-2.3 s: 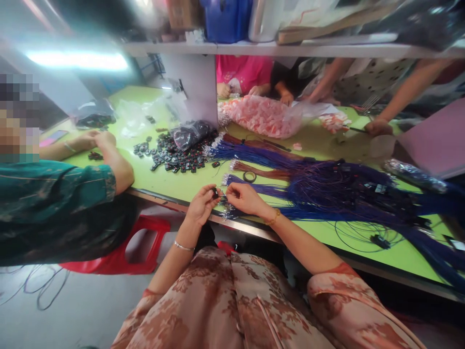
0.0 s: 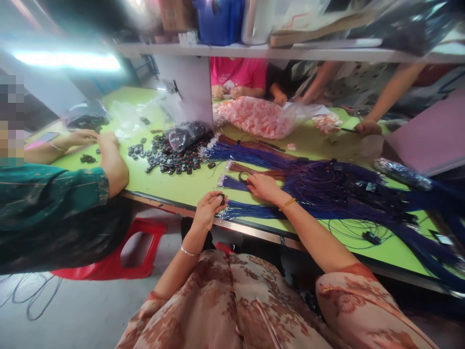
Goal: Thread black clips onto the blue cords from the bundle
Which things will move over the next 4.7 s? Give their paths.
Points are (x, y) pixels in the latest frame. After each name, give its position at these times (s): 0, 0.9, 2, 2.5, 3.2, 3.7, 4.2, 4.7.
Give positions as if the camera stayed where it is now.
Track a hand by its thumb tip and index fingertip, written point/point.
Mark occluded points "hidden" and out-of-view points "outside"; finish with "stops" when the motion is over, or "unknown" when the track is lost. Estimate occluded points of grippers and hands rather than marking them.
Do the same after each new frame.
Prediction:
small black clip: (222, 198) (225, 196) (232, 198) (234, 194) (234, 196) (236, 195) (238, 195) (240, 195)
thin blue cord: (282, 208) (284, 208) (290, 209) (293, 207) (293, 206) (293, 206) (296, 208) (298, 208)
left hand: (223, 197)/(221, 194) (224, 194)/(223, 191) (234, 196)/(229, 193) (236, 192)/(232, 191) (236, 193)/(232, 192) (236, 192)/(232, 191) (237, 191)/(236, 188) (239, 192)/(236, 189)
right hand: (248, 185)/(249, 184) (233, 191)/(233, 192) (236, 198)/(238, 202) (246, 178)/(244, 181) (252, 167)/(251, 169) (241, 179)/(241, 181) (246, 192)/(246, 193) (245, 194)/(244, 194)

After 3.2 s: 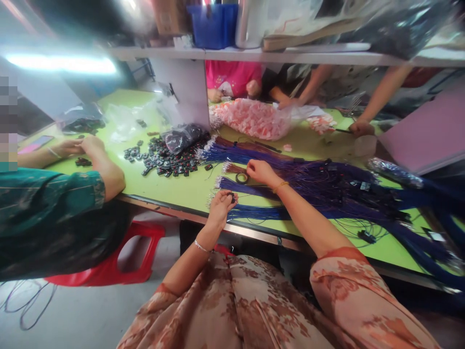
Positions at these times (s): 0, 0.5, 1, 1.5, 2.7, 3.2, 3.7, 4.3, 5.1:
small black clip: (232, 198) (233, 197) (235, 196) (237, 197) (344, 183) hidden hidden hidden hidden
small black clip: hidden hidden hidden hidden hidden hidden (192, 185) (209, 197) (214, 199)
thin blue cord: (289, 207) (289, 207) (293, 209) (294, 209) (287, 189) hidden hidden hidden hidden
left hand: (233, 194)/(230, 194) (233, 194)/(230, 193) (234, 193)/(233, 190) (236, 193)/(233, 191) (230, 192)/(229, 185) (190, 182)/(193, 183) (193, 190)/(194, 181) (208, 197)/(206, 192) (214, 200)/(212, 195)
right hand: (249, 169)/(248, 171) (238, 181)/(238, 183) (243, 194)/(243, 195) (242, 195)/(241, 195) (342, 181)/(349, 180) (261, 198)/(259, 199) (245, 203)/(244, 205) (219, 201)/(221, 203) (220, 204)/(223, 206)

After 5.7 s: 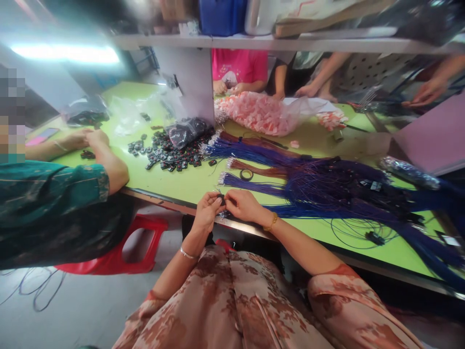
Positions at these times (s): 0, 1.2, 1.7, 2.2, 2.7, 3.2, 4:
small black clip: (222, 199) (225, 198) (226, 196) (230, 194) (231, 195) (233, 194) (237, 192)
thin blue cord: (282, 209) (286, 207) (286, 207) (291, 205) (291, 206) (293, 206) (296, 205)
left hand: (223, 197)/(218, 194) (226, 196)/(223, 193) (226, 195)/(223, 192) (229, 193)/(227, 189) (230, 193)/(228, 190) (232, 193)/(229, 191) (237, 189)/(233, 188)
right hand: (228, 199)/(227, 202) (235, 176)/(237, 178) (235, 177)/(235, 180) (238, 192)/(240, 194) (239, 196)/(239, 198) (238, 196)/(238, 198) (259, 169)/(258, 169)

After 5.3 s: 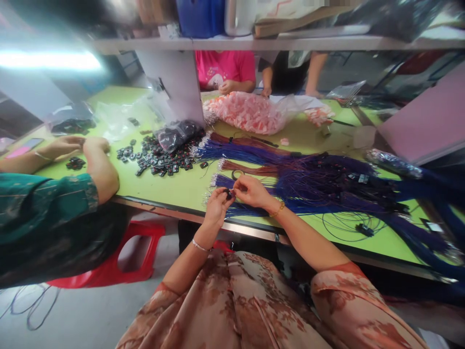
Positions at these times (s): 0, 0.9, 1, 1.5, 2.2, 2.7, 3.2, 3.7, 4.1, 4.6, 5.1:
small black clip: (229, 194) (231, 195) (231, 195) (277, 172) hidden hidden hidden hidden hidden hidden hidden
small black clip: hidden hidden hidden hidden (196, 169) (194, 190) (198, 195) (209, 198) (211, 200) stops
thin blue cord: (286, 204) (288, 204) (288, 204) (248, 174) hidden hidden hidden hidden hidden hidden hidden
left hand: (227, 193)/(224, 190) (229, 193)/(226, 192) (229, 193)/(226, 192) (217, 178)/(216, 176) (199, 172)/(198, 169) (195, 191)/(191, 184) (197, 194)/(196, 189) (209, 198)/(209, 191) (210, 200)/(208, 195) stops
right hand: (236, 191)/(236, 192) (234, 194)/(234, 195) (235, 194)/(235, 195) (278, 177)/(278, 173) (286, 187)/(284, 186) (242, 199)/(243, 202) (216, 198)/(216, 199) (217, 201)/(221, 203) (217, 203)/(220, 205) (219, 202)/(220, 206) (237, 182)/(237, 182)

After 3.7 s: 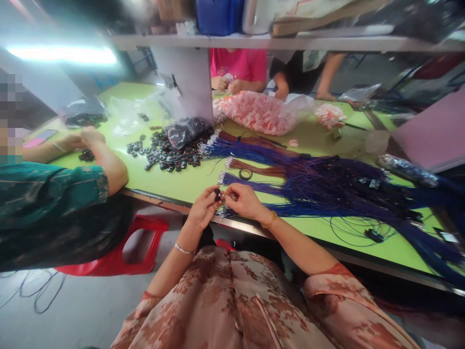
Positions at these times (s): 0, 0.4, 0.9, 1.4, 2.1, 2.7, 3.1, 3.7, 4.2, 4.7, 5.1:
small black clip: (217, 194) (219, 197) (221, 198) (220, 197) (222, 198) (228, 191) (228, 191) (228, 190) (231, 192) (235, 189) (236, 190)
thin blue cord: (280, 207) (281, 208) (282, 209) (283, 207) (283, 206) (288, 204) (289, 204) (289, 202) (291, 203) (295, 204) (295, 203)
left hand: (217, 194)/(218, 188) (219, 196)/(216, 191) (222, 198)/(217, 195) (222, 195)/(218, 193) (223, 195)/(219, 193) (227, 189)/(225, 186) (226, 190)/(225, 186) (230, 190)/(225, 186) (234, 190)/(228, 187) (236, 187)/(232, 186) (237, 188)/(232, 186)
right hand: (226, 198)/(229, 200) (225, 200)/(227, 202) (226, 199)/(227, 203) (245, 181)/(245, 180) (234, 171)/(234, 171) (233, 190)/(234, 191) (235, 190)/(236, 195) (234, 190)/(237, 195) (236, 193)/(238, 197) (257, 168)/(255, 168) (256, 164)/(255, 165)

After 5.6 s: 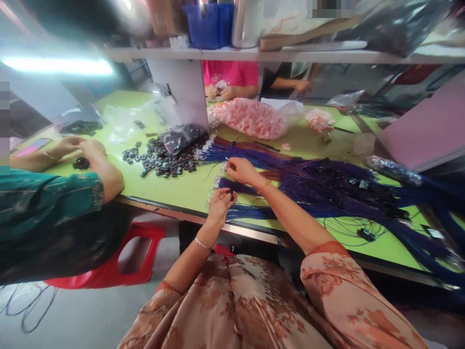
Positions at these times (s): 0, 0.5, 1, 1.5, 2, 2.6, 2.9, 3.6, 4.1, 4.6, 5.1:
small black clip: (232, 194) (232, 195) (231, 196) (232, 197) (234, 196) (343, 183) hidden hidden hidden hidden hidden
small black clip: hidden hidden hidden hidden hidden hidden hidden (193, 181) (190, 188) (209, 199) (214, 201)
thin blue cord: (289, 206) (289, 207) (290, 207) (289, 207) (291, 207) (285, 194) hidden hidden hidden hidden hidden
left hand: (232, 193)/(228, 192) (231, 193)/(228, 191) (230, 194)/(228, 191) (232, 194)/(229, 192) (232, 193)/(229, 190) (233, 193)/(232, 189) (204, 179)/(203, 172) (192, 184)/(193, 182) (195, 190)/(192, 184) (209, 198)/(208, 194) (213, 199)/(214, 194)
right hand: (230, 170)/(229, 172) (237, 193)/(237, 194) (236, 195)/(237, 194) (235, 196)/(234, 196) (238, 200)/(236, 195) (338, 185)/(348, 186) (332, 183)/(337, 175) (235, 204)/(237, 205) (233, 201)/(233, 203) (219, 201)/(221, 203) (221, 204)/(225, 208)

